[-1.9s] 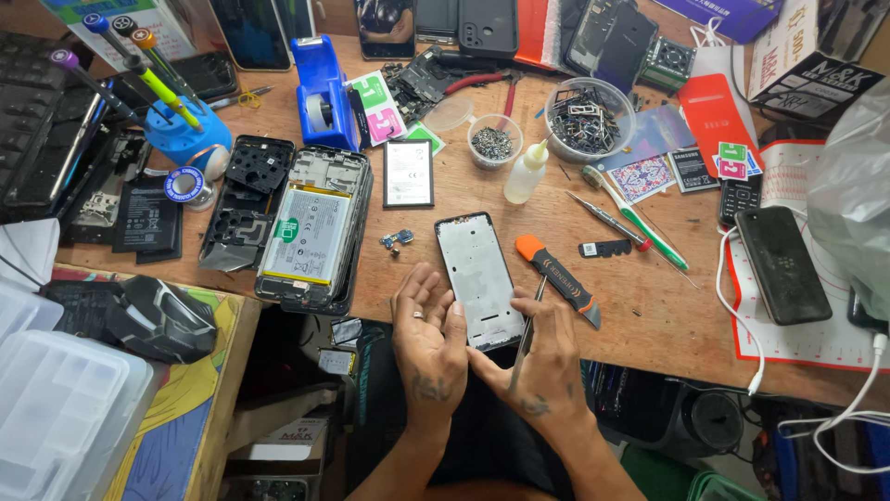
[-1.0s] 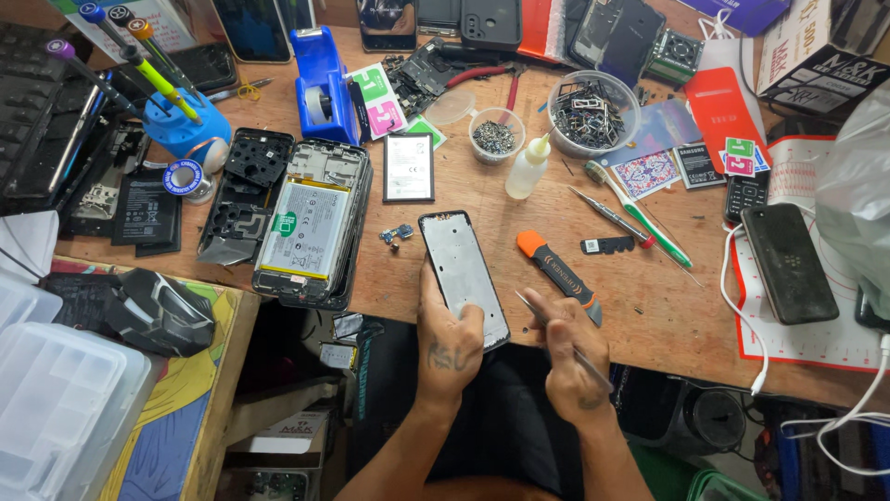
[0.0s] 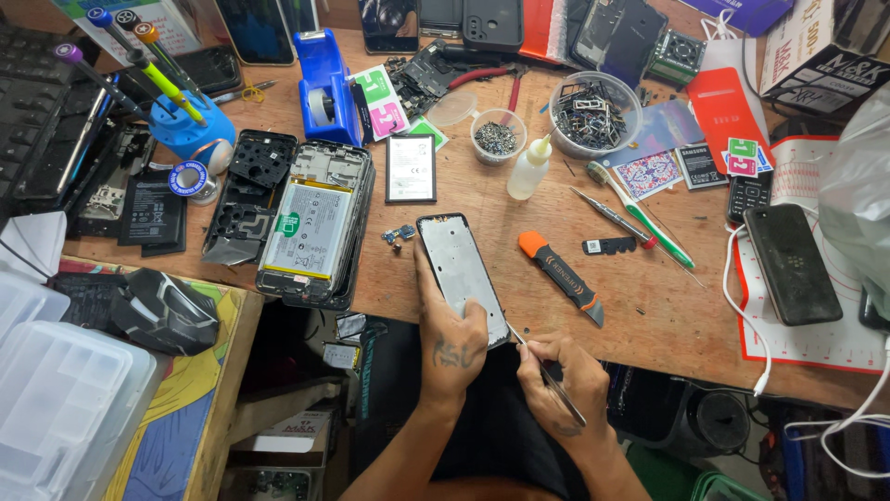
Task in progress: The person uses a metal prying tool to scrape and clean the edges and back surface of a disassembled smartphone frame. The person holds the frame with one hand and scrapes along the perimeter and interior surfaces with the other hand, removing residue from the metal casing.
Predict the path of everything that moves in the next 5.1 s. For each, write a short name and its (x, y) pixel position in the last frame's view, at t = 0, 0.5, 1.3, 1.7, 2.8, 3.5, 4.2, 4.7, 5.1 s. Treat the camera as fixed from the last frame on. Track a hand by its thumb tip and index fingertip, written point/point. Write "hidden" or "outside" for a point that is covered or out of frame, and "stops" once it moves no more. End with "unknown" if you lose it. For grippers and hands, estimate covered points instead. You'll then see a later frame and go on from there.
thin metal prying tool: (548, 376) (548, 378) (542, 375) (542, 376) (535, 353) (526, 332) (516, 311) (511, 297) (520, 325)
left hand: (466, 303)/(416, 235) (470, 304)/(444, 236) (468, 304)/(436, 238) (466, 307)/(436, 240) (467, 307)/(434, 244) stops
right hand: (524, 347)/(538, 346) (523, 346)/(538, 353) (523, 343)/(533, 355) (522, 345)/(535, 356) (514, 324)/(528, 332) (507, 306)/(519, 310) (496, 286)/(508, 292) (492, 273)/(505, 284) (501, 299)/(512, 304)

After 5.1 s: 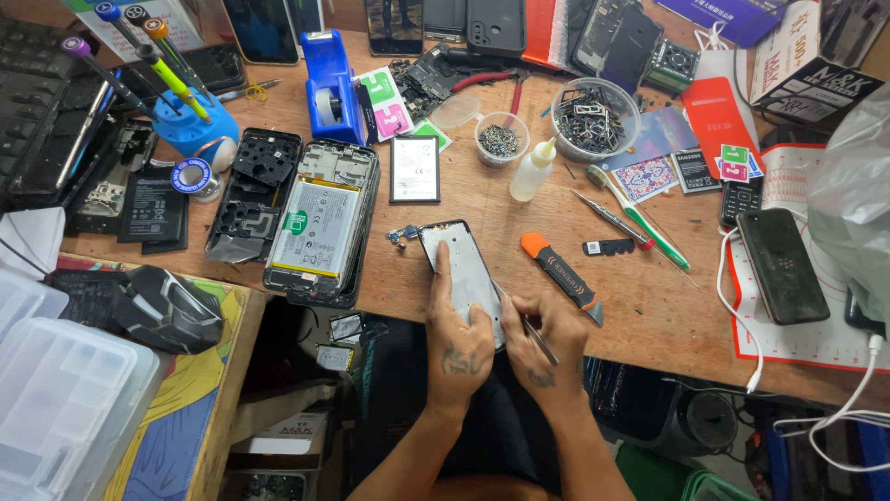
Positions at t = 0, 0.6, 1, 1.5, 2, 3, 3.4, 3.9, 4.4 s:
smartphone frame with silver metal plate: (466, 285) (465, 286) (467, 285) (467, 286) (465, 285) (473, 296) (461, 302) (459, 305) (464, 313)
thin metal prying tool: (526, 324) (520, 310) (546, 366) (556, 385) (549, 380) (545, 345) (539, 344) (517, 318) (515, 327)
left hand: (472, 307)/(439, 247) (473, 308)/(442, 246) (473, 307)/(441, 245) (473, 306)/(439, 246) (471, 306)/(437, 244) (472, 317)/(422, 244) (462, 308)/(440, 253) (460, 320)/(422, 246) (454, 302)/(406, 232)
right hand: (507, 299)/(518, 304) (502, 286)/(513, 291) (525, 338)/(537, 345) (535, 352)/(545, 361) (528, 348)/(539, 360) (510, 337)/(521, 325) (505, 345)/(513, 313) (507, 313)/(504, 299) (501, 318)/(500, 304)

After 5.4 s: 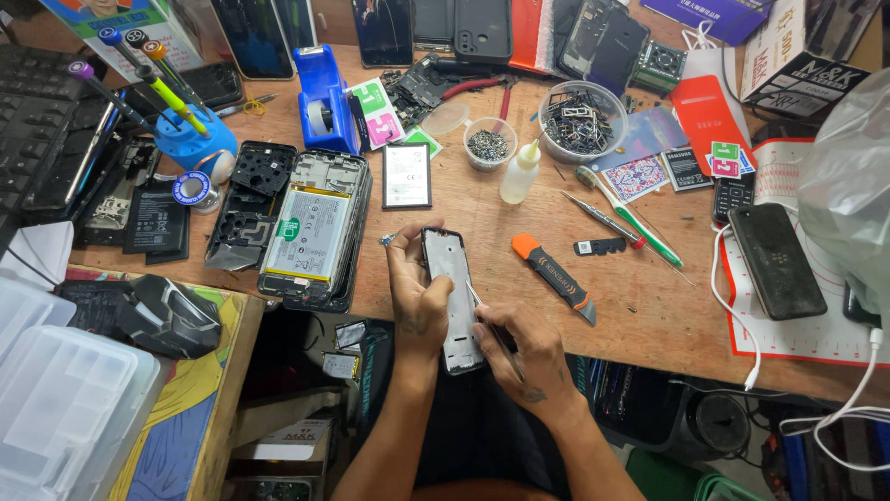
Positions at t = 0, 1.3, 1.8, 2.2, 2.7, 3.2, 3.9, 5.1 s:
thin metal prying tool: (496, 334) (506, 330) (498, 311) (506, 329) (496, 308) (486, 292) (489, 300) (485, 293)
right hand: (478, 327)/(484, 310) (500, 321)/(496, 307) (488, 298)/(487, 285) (499, 320)/(496, 308) (487, 301)/(485, 285) (478, 285)/(476, 270) (481, 300)/(480, 285) (476, 284)/(475, 274)

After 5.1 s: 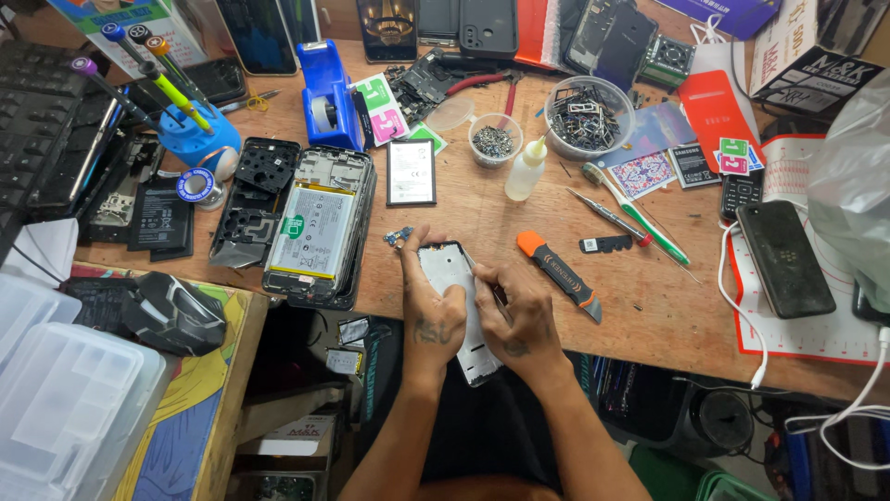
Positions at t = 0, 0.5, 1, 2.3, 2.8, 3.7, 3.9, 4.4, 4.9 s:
thin metal prying tool: (491, 292) (494, 296) (509, 322) (511, 314) (510, 315) (507, 319) (509, 322) (510, 315) (501, 301)
right hand: (482, 283)/(480, 273) (485, 292)/(483, 279) (497, 318)/(499, 304) (501, 305)/(501, 294) (502, 305)/(500, 294) (498, 322)/(498, 304) (499, 326)/(496, 302) (500, 315)/(500, 295) (490, 293)/(492, 280)

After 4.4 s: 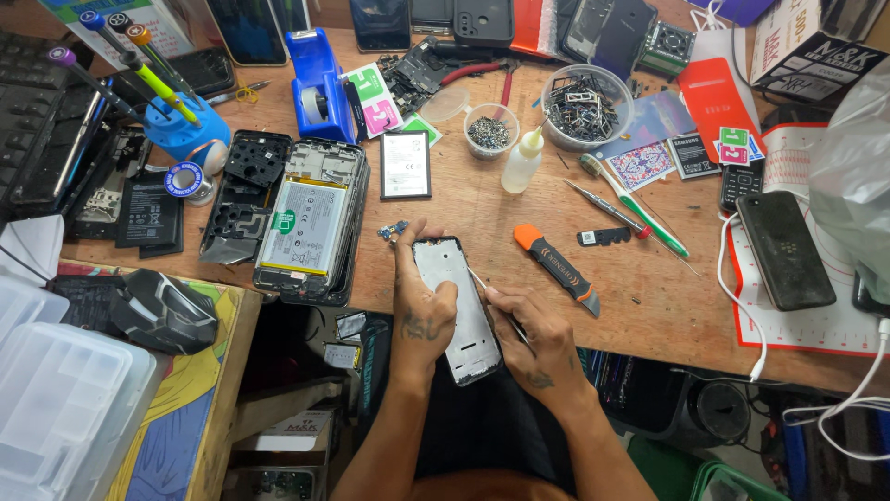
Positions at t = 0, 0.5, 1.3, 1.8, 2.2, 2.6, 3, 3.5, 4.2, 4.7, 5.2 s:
thin metal prying tool: (502, 309) (493, 295) (493, 296) (495, 294) (501, 308) (499, 307) (500, 309) (501, 287) (510, 309) (494, 281) (492, 287)
right hand: (492, 309)/(491, 290) (482, 288)/(483, 274) (484, 294)/(483, 278) (482, 286)/(484, 272) (492, 298)/(490, 285) (493, 298)/(490, 284) (493, 300)/(489, 287) (493, 280)/(490, 270) (500, 299)/(494, 285) (484, 270)/(479, 260) (484, 280)/(482, 265)

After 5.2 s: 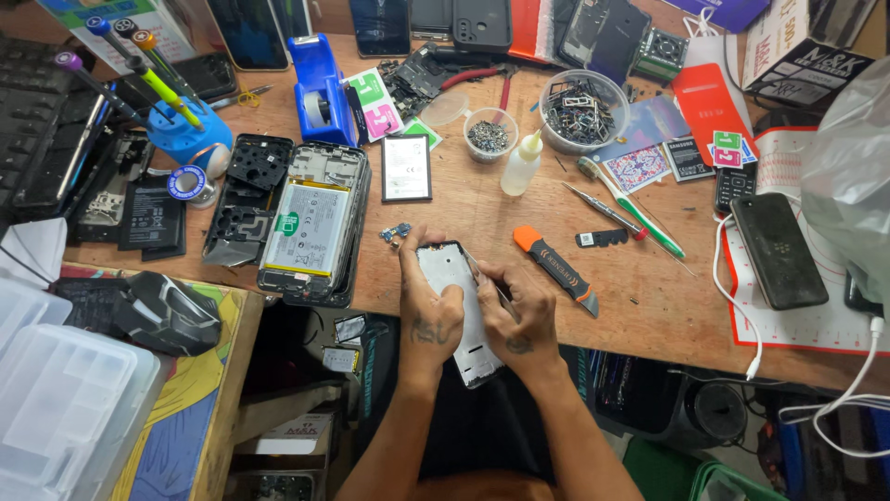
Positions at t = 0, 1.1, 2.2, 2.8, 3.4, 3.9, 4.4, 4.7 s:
smartphone frame with silver metal plate: (459, 313) (452, 326) (453, 338) (416, 314) (416, 308) (413, 296) stops
thin metal prying tool: (494, 288) (527, 276) (535, 326) (531, 332) (519, 334) stops
left hand: (445, 290)/(423, 226) (437, 296)/(431, 230) (514, 343)/(457, 273) (450, 320)/(429, 255) (450, 316)/(432, 252) (445, 308)/(432, 243) (442, 298)/(441, 247) (442, 300)/(444, 256)
right hand: (486, 281)/(484, 267) (520, 281)/(506, 264) (499, 308)/(499, 298) (521, 319)/(509, 309) (511, 320)/(502, 311) stops

